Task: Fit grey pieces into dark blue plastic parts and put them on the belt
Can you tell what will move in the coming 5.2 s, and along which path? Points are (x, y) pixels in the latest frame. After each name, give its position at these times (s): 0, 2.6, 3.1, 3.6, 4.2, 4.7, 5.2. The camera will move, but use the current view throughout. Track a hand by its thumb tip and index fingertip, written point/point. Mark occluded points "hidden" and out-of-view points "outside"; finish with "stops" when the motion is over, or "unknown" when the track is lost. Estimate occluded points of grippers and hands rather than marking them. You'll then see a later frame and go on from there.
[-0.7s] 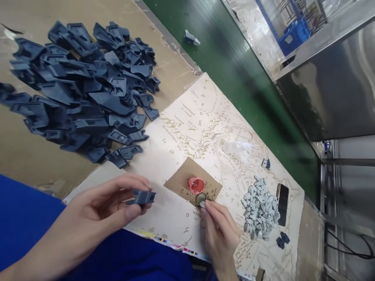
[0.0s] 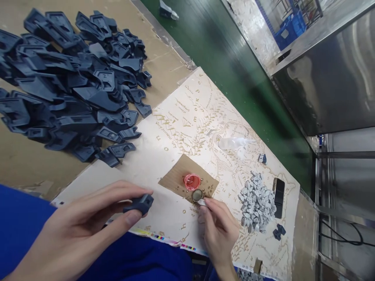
dark blue plastic part: (141, 205) (179, 28) (179, 28) (179, 28) (179, 28) (179, 28) hidden
small grey plastic piece: (202, 202) (188, 36) (188, 36) (188, 36) (188, 36) (188, 36) hidden
dark blue plastic part: hidden hidden hidden (150, 204) (153, 206) (150, 215) (142, 208)
small grey plastic piece: hidden hidden (256, 219) (244, 220) (221, 211) (214, 206) (197, 200)
right hand: (205, 205)/(201, 201) (248, 203)/(245, 197) (262, 220)/(250, 208) (256, 228)/(245, 214) (216, 214)/(220, 204) (211, 208)/(214, 200) (200, 206)/(198, 200)

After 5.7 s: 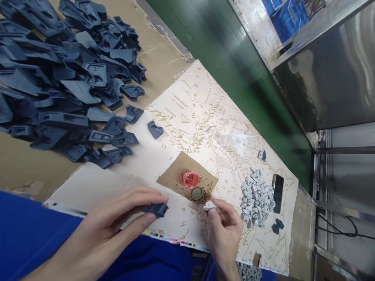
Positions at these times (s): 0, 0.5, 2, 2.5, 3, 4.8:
dark blue plastic part: (156, 209) (174, 215) hidden (188, 55) outside outside
small grey plastic piece: (209, 206) (192, 217) hidden (194, 58) outside outside
dark blue plastic part: (155, 130) (155, 130) (155, 130) (155, 130) hidden (162, 218)
small grey plastic piece: hidden hidden hidden hidden (225, 193) (210, 209)
left hand: (154, 213)/(161, 206) (195, 222)/(199, 216) unknown
right hand: (205, 205)/(208, 202) (201, 224)/(212, 224) unknown

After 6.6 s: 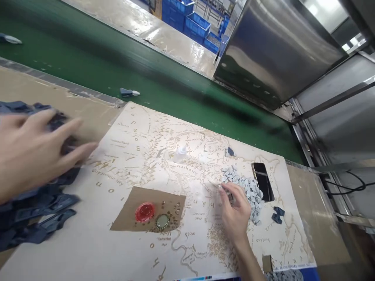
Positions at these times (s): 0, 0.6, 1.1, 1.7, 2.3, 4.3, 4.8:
dark blue plastic part: hidden (96, 153) (59, 231) (62, 267) (112, 256) (95, 75) (95, 75)
small grey plastic piece: hidden (222, 199) (211, 210) (186, 217) (197, 228) (107, 76) (107, 76)
dark blue plastic part: hidden hidden (76, 158) (76, 158) (76, 158) (99, 153) (91, 194)
small grey plastic piece: hidden hidden hidden hidden hidden (227, 178) (199, 224)
right hand: (223, 188)/(218, 186) (211, 214)/(217, 201) (186, 224)/(191, 216) (161, 227)/(145, 225) (153, 235)/(155, 229) (222, 180)/(221, 177) (198, 231)/(198, 221)

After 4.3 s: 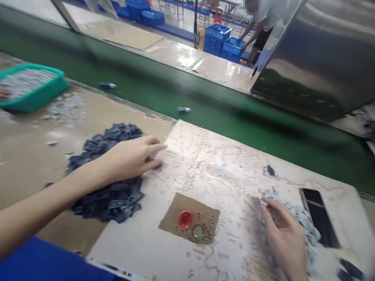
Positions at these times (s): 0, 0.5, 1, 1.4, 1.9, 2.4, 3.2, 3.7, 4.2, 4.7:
dark blue plastic part: (154, 162) (147, 195) (135, 254) (130, 248) (146, 254) (166, 259) (194, 189) (170, 104) stops
small grey plastic piece: (263, 203) (232, 251) (197, 236) (188, 234) (201, 244) (184, 259) (203, 192) (177, 105) stops
dark blue plastic part: (151, 144) (151, 144) (151, 144) (151, 144) (151, 144) (151, 144) (151, 144) (151, 144) (148, 187) (124, 241)
small grey plastic piece: hidden hidden hidden hidden hidden hidden hidden hidden (235, 241) (157, 231)
right hand: (259, 205)/(256, 200) (235, 260)/(232, 247) (198, 240)/(192, 237) (193, 240)/(180, 235) (194, 240)/(197, 237) (180, 258)/(180, 255) (239, 228)/(244, 208) (255, 194)/(250, 193) (242, 233)/(242, 224) (193, 238)/(183, 232)

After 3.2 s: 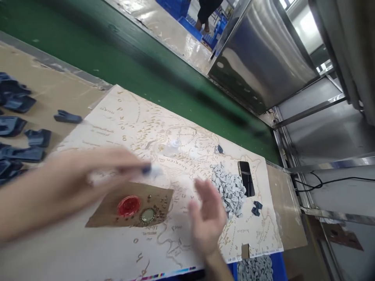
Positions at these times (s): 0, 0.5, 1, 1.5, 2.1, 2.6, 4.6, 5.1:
dark blue plastic part: (144, 169) (93, 50) stops
small grey plastic piece: (156, 171) (107, 56) stops
dark blue plastic part: (67, 117) (67, 117) (58, 174) (25, 256) (12, 261) (104, 247) (28, 27) (28, 27)
small grey plastic piece: hidden hidden (199, 194) (149, 212) (150, 215) (164, 228) (54, 33) (54, 33)
left hand: (132, 143)/(141, 138) (102, 88)/(97, 79) (21, 174)/(59, 169) (13, 267)/(29, 232) (12, 270)/(36, 236) (121, 244)/(130, 233) unknown
right hand: (193, 194)/(198, 176) (208, 165)/(204, 166) (195, 198)/(196, 191) (144, 217)/(129, 215) (142, 218)/(133, 215) (138, 231)/(142, 223) (188, 230)/(197, 207) (197, 220)/(189, 210)

